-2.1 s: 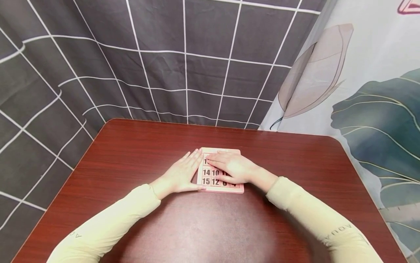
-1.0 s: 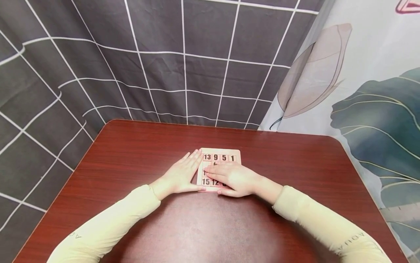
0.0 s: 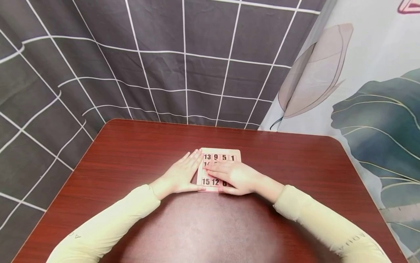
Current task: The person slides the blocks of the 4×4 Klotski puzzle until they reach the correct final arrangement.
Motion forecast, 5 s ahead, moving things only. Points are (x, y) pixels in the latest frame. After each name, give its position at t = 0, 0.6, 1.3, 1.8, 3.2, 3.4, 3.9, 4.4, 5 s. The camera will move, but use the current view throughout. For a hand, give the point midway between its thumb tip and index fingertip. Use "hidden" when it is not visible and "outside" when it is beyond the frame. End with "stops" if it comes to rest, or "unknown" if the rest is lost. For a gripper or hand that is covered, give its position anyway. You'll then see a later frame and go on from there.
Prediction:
number 12 tile: (215, 182) (215, 182) (215, 182) (213, 182) (206, 182) stops
number 8 tile: (224, 183) hidden hidden hidden (223, 183) (215, 182) stops
number 4 tile: hidden hidden hidden hidden hidden hidden hidden (233, 183) (224, 183)
right hand: (215, 181) (213, 187) (220, 187) (221, 192) (226, 195) (221, 194) (234, 193) (240, 196) (234, 191)

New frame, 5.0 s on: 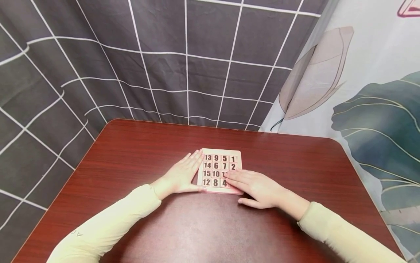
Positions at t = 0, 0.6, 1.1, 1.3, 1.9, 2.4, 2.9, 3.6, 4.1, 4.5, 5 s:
number 2 tile: (233, 167) (233, 167) (233, 167) (233, 167) (234, 170) (234, 175) stops
number 5 tile: (224, 159) (224, 159) (224, 159) (224, 159) (224, 159) (224, 159) (224, 159) (224, 159) (224, 159) (226, 158) (233, 158)
right hand: (234, 191) (241, 192) (242, 194) (242, 187) (241, 183) (243, 186) (241, 171) (242, 180) (236, 171) (230, 169) (239, 169)

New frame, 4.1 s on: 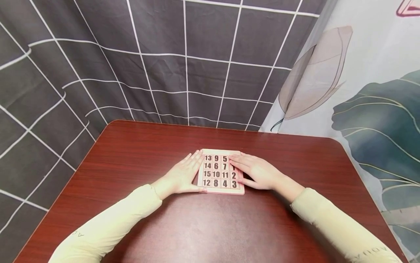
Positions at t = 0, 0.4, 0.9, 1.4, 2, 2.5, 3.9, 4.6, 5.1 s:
number 5 tile: (224, 159) (226, 159) (233, 159) hidden hidden hidden hidden hidden hidden
right hand: (236, 172) (231, 169) (240, 169) (226, 168) (227, 169) (226, 168) (219, 173) (212, 171) (213, 173)

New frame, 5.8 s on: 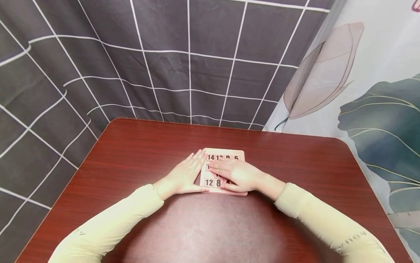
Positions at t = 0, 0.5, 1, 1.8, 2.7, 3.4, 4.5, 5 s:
number 12 tile: (209, 183) (209, 183) (209, 182) (210, 173) stops
number 8 tile: (218, 183) (218, 183) (218, 183) (218, 183) (215, 183) (209, 182) stops
number 4 tile: (227, 183) (227, 183) hidden hidden hidden hidden (219, 183) (219, 183)
right hand: (217, 179) (218, 181) (218, 193) (221, 187) (223, 193) (227, 192) (228, 194) (243, 197)

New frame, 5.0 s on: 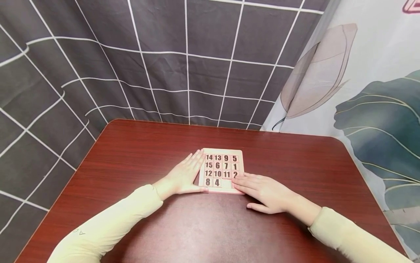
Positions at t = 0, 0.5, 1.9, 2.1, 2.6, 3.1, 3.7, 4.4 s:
number 3 tile: (235, 183) (227, 183) stops
number 2 tile: (235, 175) (235, 175) (235, 183) stops
right hand: (242, 196) (235, 196) (244, 195) (244, 196) (242, 179) (243, 185) (242, 176) (241, 177)

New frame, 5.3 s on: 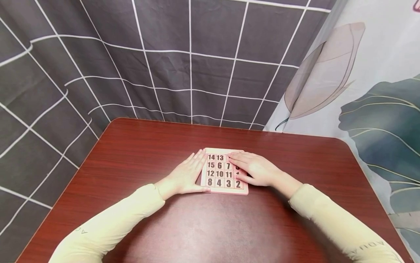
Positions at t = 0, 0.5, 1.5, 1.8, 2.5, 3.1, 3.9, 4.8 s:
number 13 tile: (220, 157) (220, 157) (227, 157) (228, 158) hidden hidden hidden (229, 157)
number 14 tile: (211, 157) (211, 157) (211, 157) (211, 157) (212, 157) (220, 157) hidden (220, 157)
number 15 tile: (211, 165) (211, 165) (211, 165) (211, 165) (211, 165) (211, 165) (211, 163) (212, 157)
right hand: (235, 169) (242, 168) (233, 167) (234, 168) (217, 166) (225, 166) (218, 172) (220, 177)

